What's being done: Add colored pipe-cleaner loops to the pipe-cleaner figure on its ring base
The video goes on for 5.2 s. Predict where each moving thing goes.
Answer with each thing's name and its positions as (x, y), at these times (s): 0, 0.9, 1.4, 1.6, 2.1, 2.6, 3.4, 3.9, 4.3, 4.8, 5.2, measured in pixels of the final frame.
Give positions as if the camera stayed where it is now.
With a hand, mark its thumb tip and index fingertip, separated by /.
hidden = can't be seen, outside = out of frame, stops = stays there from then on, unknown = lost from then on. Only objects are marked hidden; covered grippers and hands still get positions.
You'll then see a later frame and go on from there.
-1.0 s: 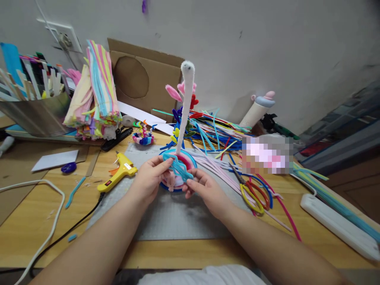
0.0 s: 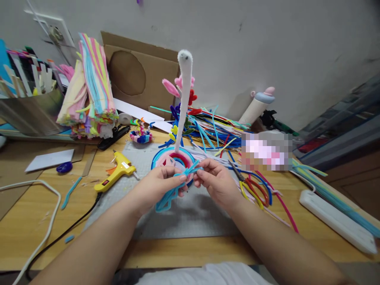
light blue pipe-cleaner loop piece: (177, 187) (182, 176) (183, 174) (182, 181) (195, 195) (186, 175) (196, 202) (180, 181) (186, 203) (191, 182) (188, 180)
left hand: (189, 177)/(190, 182) (189, 177)/(186, 180) (185, 176)/(185, 178) (187, 182)/(188, 184) (199, 200)/(196, 201) (188, 179)/(188, 180) (195, 203)/(197, 205) (189, 178)/(191, 181) (196, 200)/(196, 206) (197, 186)/(194, 188) (193, 183)/(194, 180)
right hand: (199, 171)/(199, 168) (197, 180)/(195, 180) (196, 184)/(189, 184) (194, 188)/(187, 190) (196, 187)/(196, 188) (194, 187)/(190, 187) (197, 198)/(198, 198) (197, 190)/(194, 189) (196, 191)/(192, 191) (196, 182)/(200, 187) (193, 181)/(196, 183)

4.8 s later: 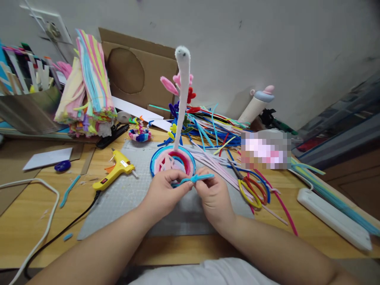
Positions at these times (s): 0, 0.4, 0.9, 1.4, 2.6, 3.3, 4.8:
light blue pipe-cleaner loop piece: (190, 180) (187, 178) (177, 186) (182, 193) (181, 194) (185, 189) (173, 169)
left hand: (196, 184)/(192, 186) (192, 181)/(193, 178) (189, 178)/(189, 179) (189, 186)/(192, 190) (195, 188)/(190, 190) (193, 192)/(186, 193) (169, 155)/(168, 157)
right hand: (194, 181)/(198, 185) (192, 179)/(195, 182) (192, 181)/(192, 179) (194, 188)/(190, 179) (194, 187)/(194, 190) (190, 190)/(193, 199) (180, 189)/(177, 188)

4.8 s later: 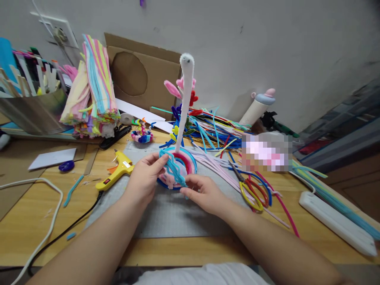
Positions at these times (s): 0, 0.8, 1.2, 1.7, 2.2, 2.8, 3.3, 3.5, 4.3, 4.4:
light blue pipe-cleaner loop piece: (175, 170) (179, 169) (178, 163) (177, 164) (177, 164) (180, 169) (192, 201) (192, 201) (182, 177) (181, 168)
left hand: (172, 156)/(170, 158) (175, 160)/(177, 162) (183, 165)/(181, 165) (185, 170)/(183, 171) (171, 157)/(168, 156) (168, 158)/(163, 156) (186, 173)/(181, 178) (190, 176)/(184, 179) (175, 159)/(171, 163) (169, 155)/(164, 158)
right hand: (181, 190)/(178, 189) (187, 179)/(187, 190) (186, 180)/(187, 185) (186, 178)/(185, 189) (186, 179)/(187, 186) (186, 179)/(187, 188) (204, 168)/(199, 171) (195, 182)/(191, 179) (213, 157)/(209, 164) (209, 157)/(202, 161)

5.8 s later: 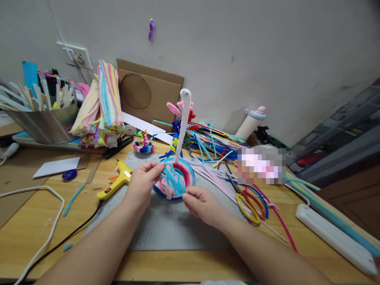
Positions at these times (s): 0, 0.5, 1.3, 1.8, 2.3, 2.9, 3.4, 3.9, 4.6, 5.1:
light blue pipe-cleaner loop piece: (174, 180) (175, 210) (185, 211) (185, 220) (187, 220) (187, 235) (214, 215) (229, 202) (217, 205) (223, 211)
scissors with yellow and red handles: (245, 199) (245, 199) (244, 196) (270, 191) (246, 245) (241, 253) (270, 244) (269, 237) (269, 229) (276, 235)
left hand: (166, 164)/(162, 168) (186, 190)/(187, 191) (201, 198)/(196, 207) (205, 205)/(199, 209) (206, 202)/(201, 209) (213, 223)/(208, 229) (244, 212)/(235, 215) (255, 202)/(248, 204) (244, 197)/(233, 202) (250, 204)/(239, 209)
right hand: (183, 194)/(191, 206) (196, 195)/(200, 204) (243, 196)/(248, 201) (259, 189)/(259, 186) (234, 251)/(234, 248) (225, 255)/(231, 265) (246, 237)/(247, 255) unknown

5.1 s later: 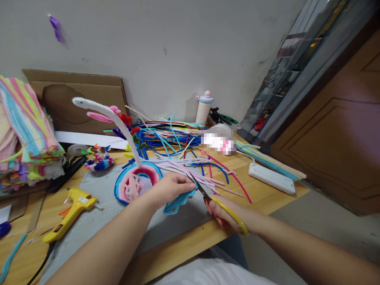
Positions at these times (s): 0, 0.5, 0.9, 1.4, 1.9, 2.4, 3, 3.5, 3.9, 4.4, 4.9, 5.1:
light blue pipe-cleaner loop piece: (179, 201) (181, 201) (174, 201) (150, 172) (152, 178) (149, 176) (151, 178) (153, 179) (146, 181) (147, 186) (143, 186) (144, 186)
scissors with yellow and red handles: (218, 203) (218, 210) (222, 178) (210, 171) stops
left hand: (198, 186)/(194, 193) (201, 187)/(195, 194) (185, 190)/(182, 191) (135, 182)/(133, 177) (146, 189)/(149, 194) (150, 192)/(151, 197) (153, 193)/(152, 200) (153, 195)/(154, 199) (148, 193)/(147, 195) (145, 190)/(143, 190) (140, 187)/(139, 191) (140, 187)/(139, 190)
right hand: (211, 204)/(212, 216) (206, 209)/(214, 220) (213, 181)/(221, 186) (150, 189)/(146, 182) (148, 179)/(152, 187) (152, 174)/(152, 180) (155, 168)/(154, 171) (146, 182)/(151, 183) (141, 187)/(142, 186) (139, 190)/(142, 191) stops

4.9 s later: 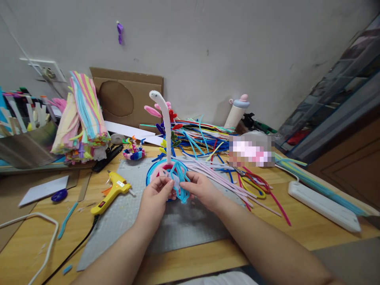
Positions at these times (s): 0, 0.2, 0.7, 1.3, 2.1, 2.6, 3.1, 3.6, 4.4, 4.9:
pale pink pipe-cleaner loop piece: (160, 173) (160, 173) (160, 173) (160, 173) (160, 173) (160, 173) (160, 173) (160, 173) (160, 173) (164, 184)
left hand: (178, 181)/(174, 184) (178, 181)/(174, 184) (182, 184)/(177, 183) (191, 191)/(187, 194) (185, 191)/(181, 196) (184, 188)/(183, 194) (187, 190)/(182, 189) (189, 192)/(186, 197) (163, 178)/(164, 175) (162, 172)/(158, 175)
right hand: (178, 184)/(176, 184) (178, 184)/(176, 183) (178, 183)/(176, 182) (185, 173)/(182, 175) (186, 172)/(187, 177) (179, 182)/(180, 183) (181, 179)/(181, 180) (186, 172)/(184, 175) (189, 167)/(189, 173) (178, 169)/(179, 162)

